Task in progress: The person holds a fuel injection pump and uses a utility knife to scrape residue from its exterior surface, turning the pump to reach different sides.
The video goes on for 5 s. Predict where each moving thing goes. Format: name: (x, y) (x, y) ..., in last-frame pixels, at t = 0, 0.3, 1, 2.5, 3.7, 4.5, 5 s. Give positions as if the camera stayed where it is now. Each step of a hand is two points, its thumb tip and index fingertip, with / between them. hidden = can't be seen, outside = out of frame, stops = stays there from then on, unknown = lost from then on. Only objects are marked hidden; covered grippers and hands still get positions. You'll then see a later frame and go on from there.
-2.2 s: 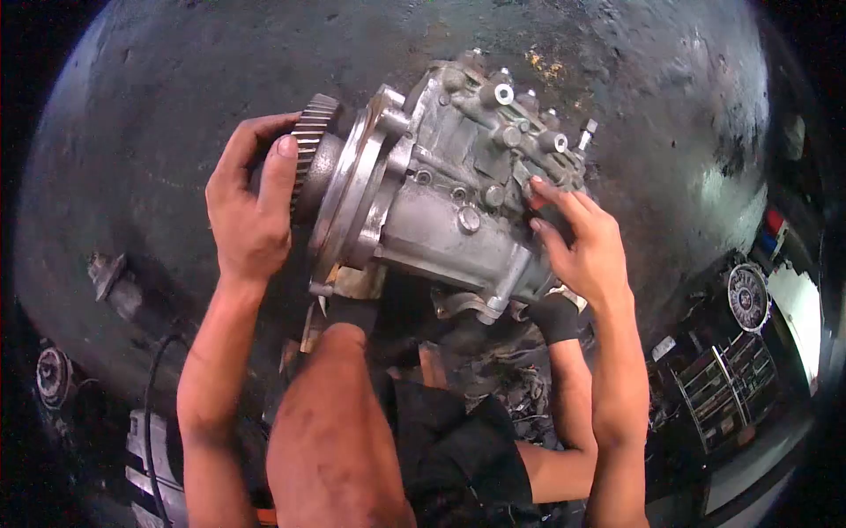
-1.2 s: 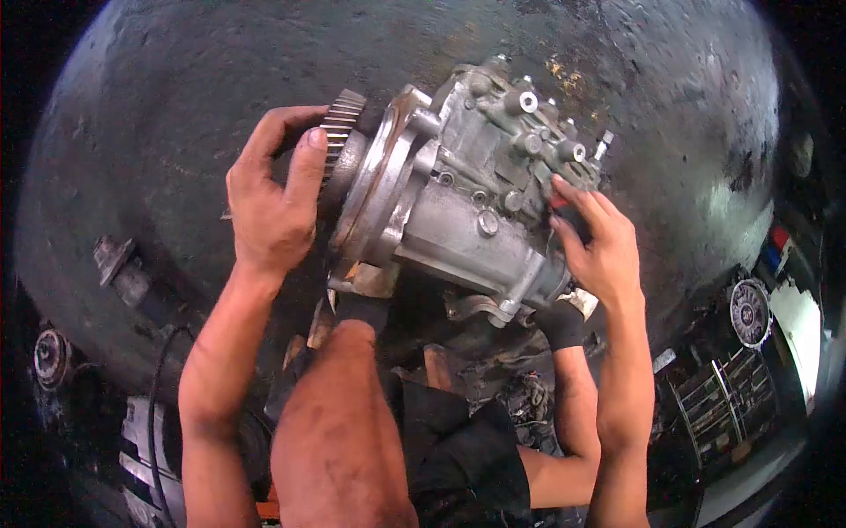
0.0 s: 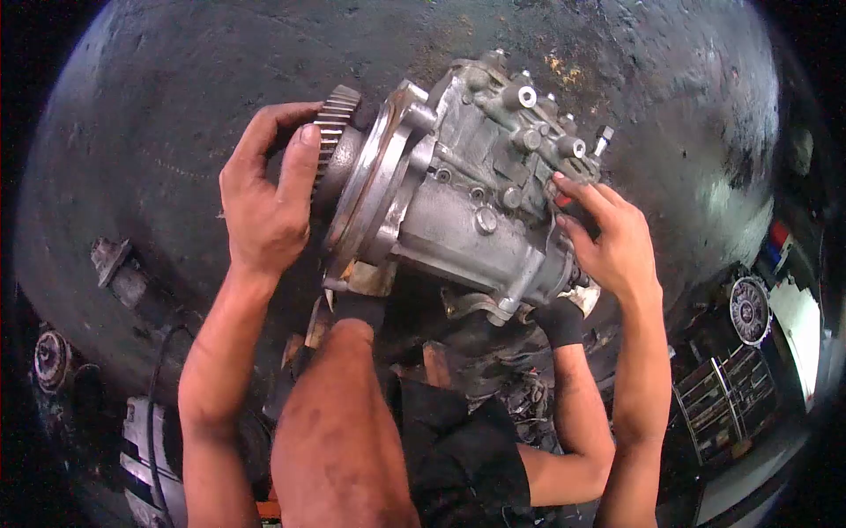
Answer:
red and black utility knife: (566, 203) (579, 212) (550, 222) (543, 215) (530, 195) (549, 208) (534, 197)
right hand: (567, 219)/(558, 174) (577, 233)/(578, 175) (555, 243)/(549, 190) (546, 233)/(533, 180) (548, 220)/(528, 163) (569, 232)/(542, 180) (554, 218)/(524, 166)

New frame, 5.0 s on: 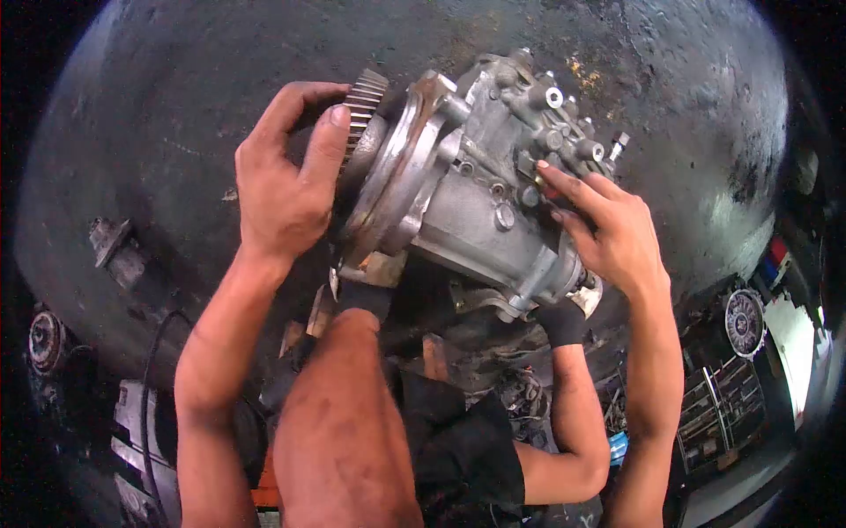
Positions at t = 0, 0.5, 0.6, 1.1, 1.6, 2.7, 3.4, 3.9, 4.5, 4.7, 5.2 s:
red and black utility knife: (553, 197) (565, 204) (554, 194) (577, 197) (569, 206) (507, 204) (512, 191) (524, 180) (514, 196) (516, 186) (535, 219)
right hand: (570, 219)/(546, 165) (573, 221)/(553, 166) (569, 216)/(550, 159) (581, 220)/(570, 164) (590, 242)/(575, 182) (495, 248)/(522, 200) (500, 233)/(533, 184) (512, 220)/(541, 175) (510, 234)/(529, 187) (520, 226)/(536, 182) (543, 264)/(562, 210)

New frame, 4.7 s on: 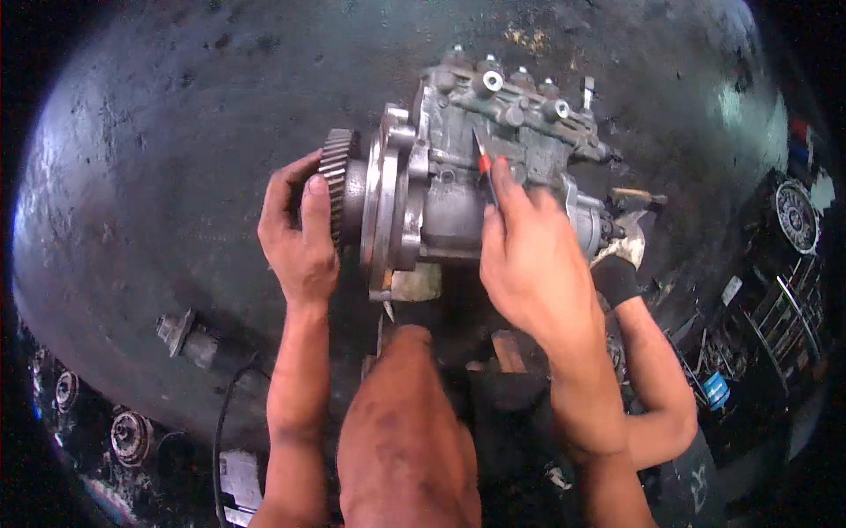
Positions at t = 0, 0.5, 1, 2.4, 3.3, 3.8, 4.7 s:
red and black utility knife: (488, 174) (515, 196) (491, 182) (485, 195) (485, 173) stops
right hand: (503, 208)/(507, 162) (539, 233)/(536, 178) (492, 220)/(510, 168) (488, 227)/(505, 186) (481, 210)/(506, 162) (485, 211)/(510, 165) (476, 208)/(504, 165)

